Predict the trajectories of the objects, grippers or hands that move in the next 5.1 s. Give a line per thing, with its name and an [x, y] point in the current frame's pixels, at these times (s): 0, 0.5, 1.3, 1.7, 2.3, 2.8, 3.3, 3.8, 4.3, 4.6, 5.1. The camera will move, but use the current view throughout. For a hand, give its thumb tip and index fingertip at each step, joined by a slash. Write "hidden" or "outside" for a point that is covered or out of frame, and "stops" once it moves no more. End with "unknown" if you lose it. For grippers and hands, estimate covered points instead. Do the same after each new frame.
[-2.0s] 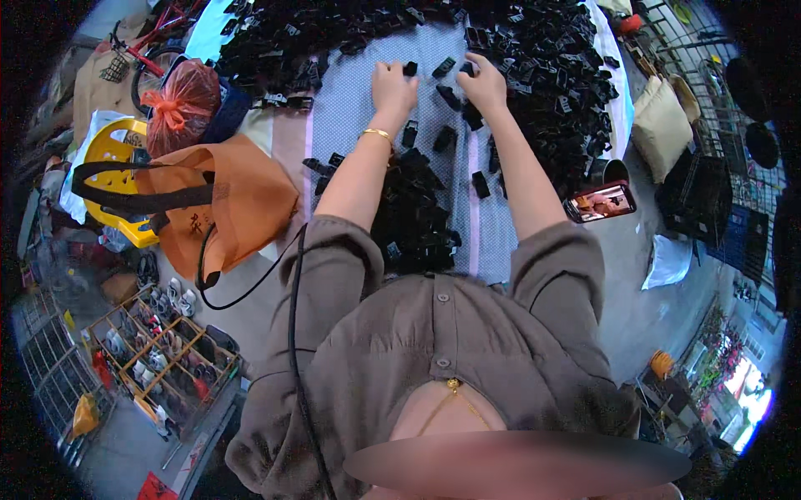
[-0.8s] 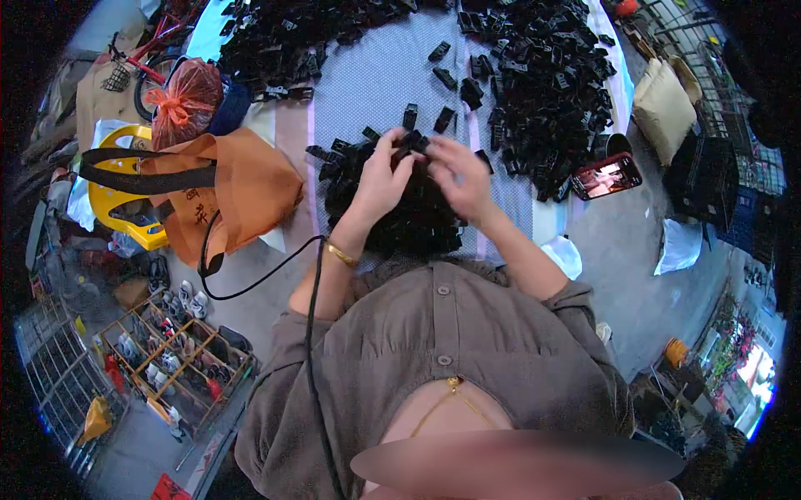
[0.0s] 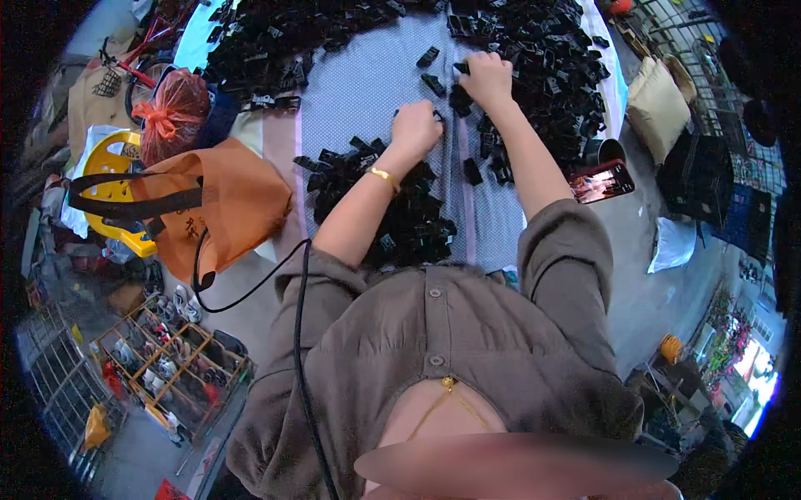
black plastic clip part: [437, 116] [427, 148] [407, 178] [410, 185] [398, 195] hidden hidden hidden hidden hidden hidden
black plastic clip part: [462, 67] [440, 157] [419, 176] [418, 181] [404, 195] hidden hidden hidden hidden hidden hidden
black plastic clip part: [459, 102] [459, 102] [459, 102] [459, 102] [459, 102] [441, 110] [434, 132] [434, 138] [388, 131] hidden hidden
black plastic clip part: hidden hidden hidden hidden hidden [454, 111] [444, 138] [444, 142] [397, 136] hidden hidden
left hand: [443, 125]/[426, 112] [417, 140]/[431, 139] [422, 190]/[417, 163] [411, 176]/[420, 167] [406, 201]/[408, 181] [438, 110]/[442, 112] [433, 140]/[431, 125] [432, 148]/[428, 126] [401, 133]/[403, 123] [421, 199]/[419, 172] [434, 98]/[433, 76]
right hand: [464, 74]/[470, 61] [446, 161]/[444, 145] [439, 187]/[434, 179] [440, 187]/[431, 178] [461, 118]/[463, 111] [450, 120]/[457, 105] [450, 146]/[448, 136] [451, 146]/[446, 138] [445, 109]/[440, 101] [488, 22]/[501, 14] [449, 61]/[454, 51]

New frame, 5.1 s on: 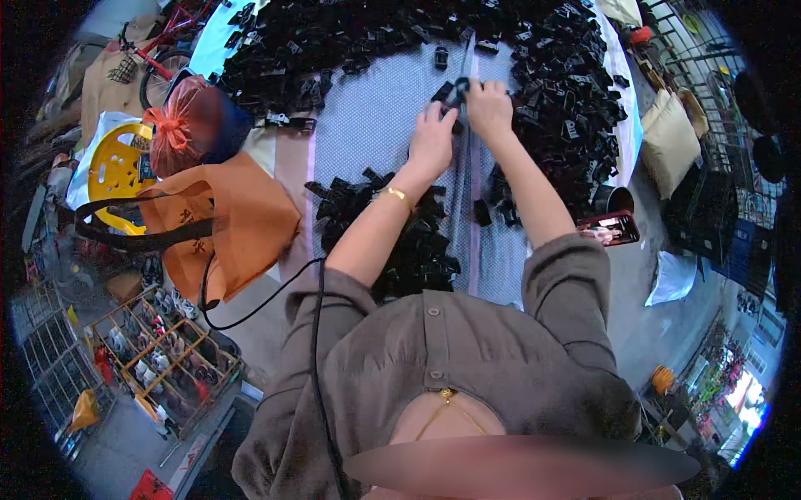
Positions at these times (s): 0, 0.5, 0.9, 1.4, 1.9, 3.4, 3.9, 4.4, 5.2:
black plastic clip part: [453, 124] [453, 170] [431, 231] [421, 234] [399, 219] hidden hidden hidden hidden
black plastic clip part: [462, 87] [483, 153] [446, 224] [430, 232] [405, 217] hidden hidden hidden hidden
black plastic clip part: [442, 94] [442, 94] [442, 94] [442, 94] [442, 94] [430, 197] [428, 210] hidden hidden
black plastic clip part: hidden [448, 115] [448, 115] [448, 115] [448, 115] [448, 115] [448, 115] [448, 115] [459, 141]
black plastic clip part: hidden hidden hidden hidden hidden [488, 135] [488, 135] [488, 126] [471, 147]
left hand: [450, 132]/[452, 111] [444, 172]/[443, 158] [435, 245]/[444, 218] [426, 244]/[433, 230] [409, 222]/[410, 201] [434, 201]/[439, 179] [443, 208]/[445, 183] [418, 180]/[403, 164] [461, 146]/[461, 139]
right hand: [468, 94]/[474, 84] [481, 166]/[478, 142] [451, 235]/[449, 214] [436, 247]/[433, 227] [467, 183]/[472, 160] [455, 203]/[461, 186] [451, 218]/[456, 202] [489, 129]/[491, 117] [470, 155]/[475, 140]

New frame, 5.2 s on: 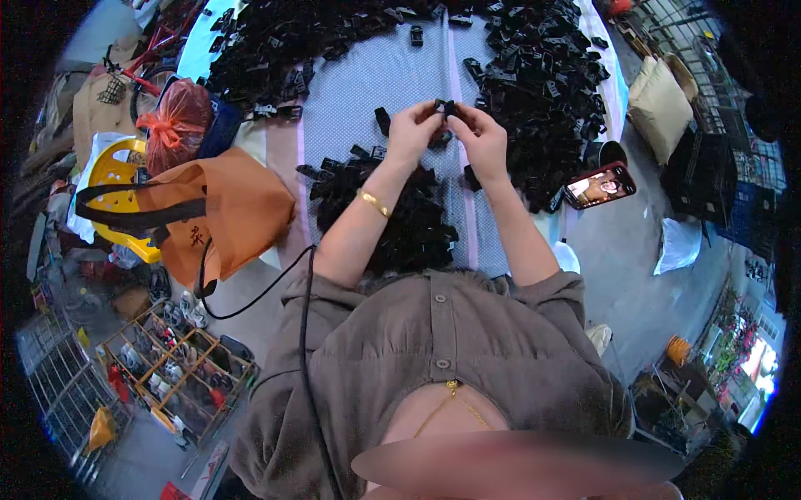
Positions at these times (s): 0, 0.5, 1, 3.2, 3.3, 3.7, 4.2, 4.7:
black plastic clip part: [439, 107] [423, 148] [393, 140] hidden hidden hidden hidden hidden
black plastic clip part: [451, 110] [433, 150] [398, 141] hidden hidden hidden hidden hidden
black plastic clip part: [472, 177] [472, 176] [471, 174] [445, 181] [445, 178] [441, 176] [438, 182] [434, 181]
left hand: [442, 113]/[443, 108] [422, 154]/[422, 139] [399, 144]/[392, 131] [437, 184]/[437, 164] [439, 187]/[439, 163] [427, 185]/[431, 167] [423, 192]/[428, 168] [426, 171]/[427, 158]
right hand: [452, 120]/[456, 106] [434, 162]/[443, 143] [468, 185]/[482, 166] [442, 191]/[441, 161] [444, 189]/[445, 158] [446, 185]/[445, 162] [442, 196]/[444, 170] [430, 189]/[431, 161]

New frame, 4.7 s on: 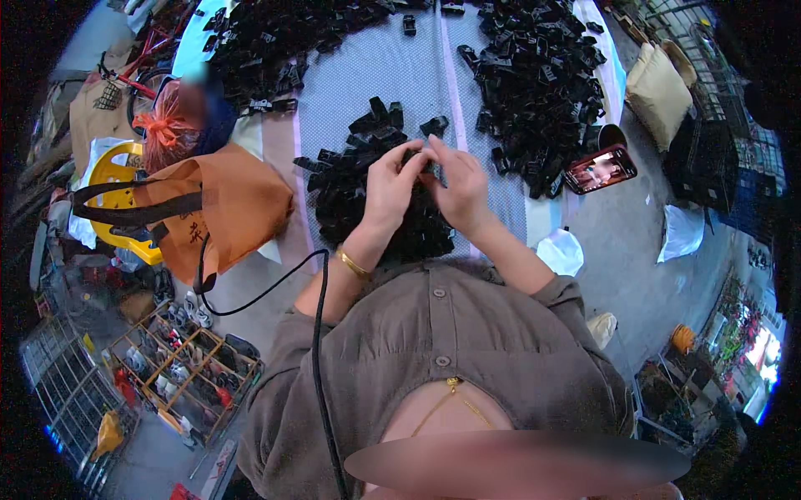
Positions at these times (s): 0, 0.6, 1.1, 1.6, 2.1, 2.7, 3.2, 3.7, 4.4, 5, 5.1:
black plastic clip part: hidden hidden [479, 75] [467, 105] [433, 135] hidden hidden hidden hidden hidden hidden
black plastic clip part: [467, 55] [462, 53] [495, 148] [491, 118] [445, 136] hidden hidden hidden hidden hidden hidden
black plastic clip part: hidden hidden hidden hidden hidden hidden [483, 117] [457, 147] [447, 146] [403, 130] hidden
black plastic clip part: hidden hidden hidden hidden hidden hidden [527, 67] [481, 143] [453, 149] [408, 130] hidden
left hand: [424, 157]/[424, 145] [413, 174]/[396, 158] [482, 81]/[469, 73] [459, 110]/[465, 104] [443, 141]/[445, 129] [413, 131]/[399, 115] [487, 126]/[478, 112] [454, 129]/[467, 134] [452, 154]/[449, 138] [407, 136]/[403, 122] [402, 148]/[393, 132]
right hand: [428, 175]/[428, 147] [464, 65]/[467, 55] [492, 160]/[497, 144] [488, 128]/[493, 112] [447, 155]/[457, 125] [503, 82]/[504, 59] [522, 71]/[527, 58] [490, 148]/[488, 126] [455, 171]/[463, 152] [481, 79]/[482, 69] [481, 42]/[483, 31]

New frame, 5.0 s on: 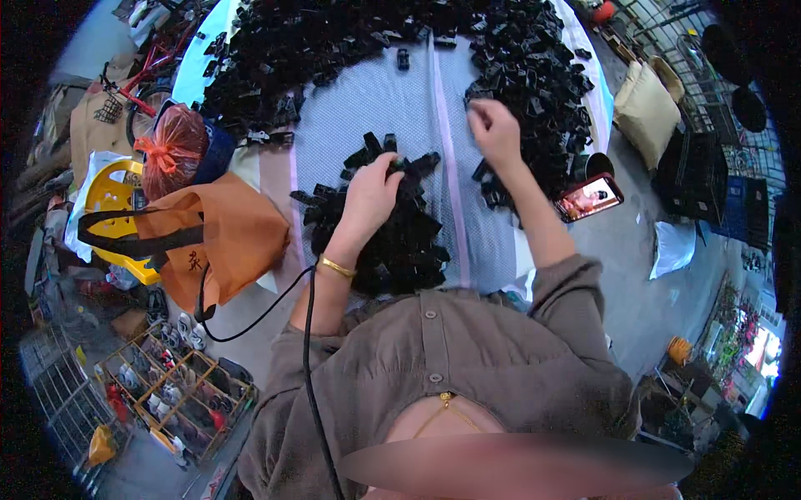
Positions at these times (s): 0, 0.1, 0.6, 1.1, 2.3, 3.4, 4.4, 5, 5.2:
black plastic clip part: [403, 59] [403, 59] [400, 55] [426, 95] hidden hidden hidden hidden hidden
black plastic clip part: hidden hidden [468, 48] [454, 86] hidden hidden hidden hidden hidden
black plastic clip part: hidden hidden hidden hidden hidden [422, 163] [403, 200] [415, 220] hidden
black plastic clip part: hidden hidden hidden hidden hidden [439, 176] [412, 196] [421, 220] hidden
left hand: [400, 172]/[395, 158] [395, 184]/[386, 168] [418, 74]/[405, 61] [434, 108]/[434, 94] [424, 172]/[417, 160] [421, 165]/[422, 154] [412, 214]/[403, 189] [421, 224]/[413, 211] [438, 147]/[437, 139]
right hand: [472, 114]/[473, 103] [472, 75]/[474, 64] [463, 64]/[464, 51] [459, 95]/[459, 84] [463, 60]/[479, 55] [435, 185]/[439, 165] [416, 197]/[422, 185] [442, 50]/[446, 40] [447, 56]/[448, 43]

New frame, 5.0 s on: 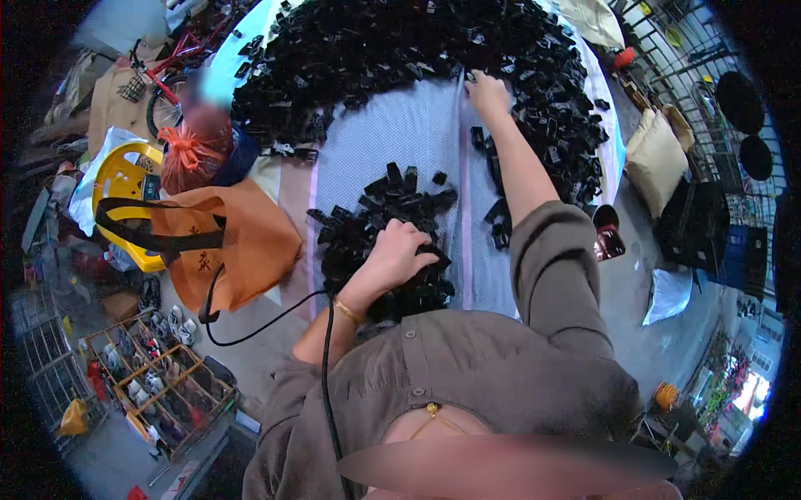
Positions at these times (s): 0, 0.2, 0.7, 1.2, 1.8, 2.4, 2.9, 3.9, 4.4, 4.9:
black plastic clip part: [477, 137] [477, 137] [477, 148] [443, 202] [408, 206] hidden hidden hidden hidden hidden
black plastic clip part: [471, 77] [466, 87] [509, 217] [451, 208] [415, 209] hidden hidden hidden hidden hidden
black plastic clip part: hidden hidden hidden hidden hidden hidden hidden [471, 204] [448, 226] [444, 240]
black plastic clip part: hidden hidden hidden hidden hidden hidden hidden [495, 212] [465, 225] [453, 241]
left hand: [431, 256]/[425, 242] [456, 184]/[456, 176] [468, 156]/[471, 145] [442, 214]/[445, 198] [413, 200]/[418, 194] [442, 240]/[441, 220] [497, 240]/[504, 213] [478, 217]/[470, 193] [451, 242]/[451, 215] [441, 256]/[445, 227]
right hand: [469, 86]/[474, 76] [473, 92]/[476, 80] [517, 215]/[513, 202] [459, 214]/[462, 205] [446, 214]/[447, 197] [448, 33]/[471, 16] [456, 100]/[468, 87] [496, 218]/[499, 200] [464, 237]/[467, 219] [456, 255]/[461, 238]

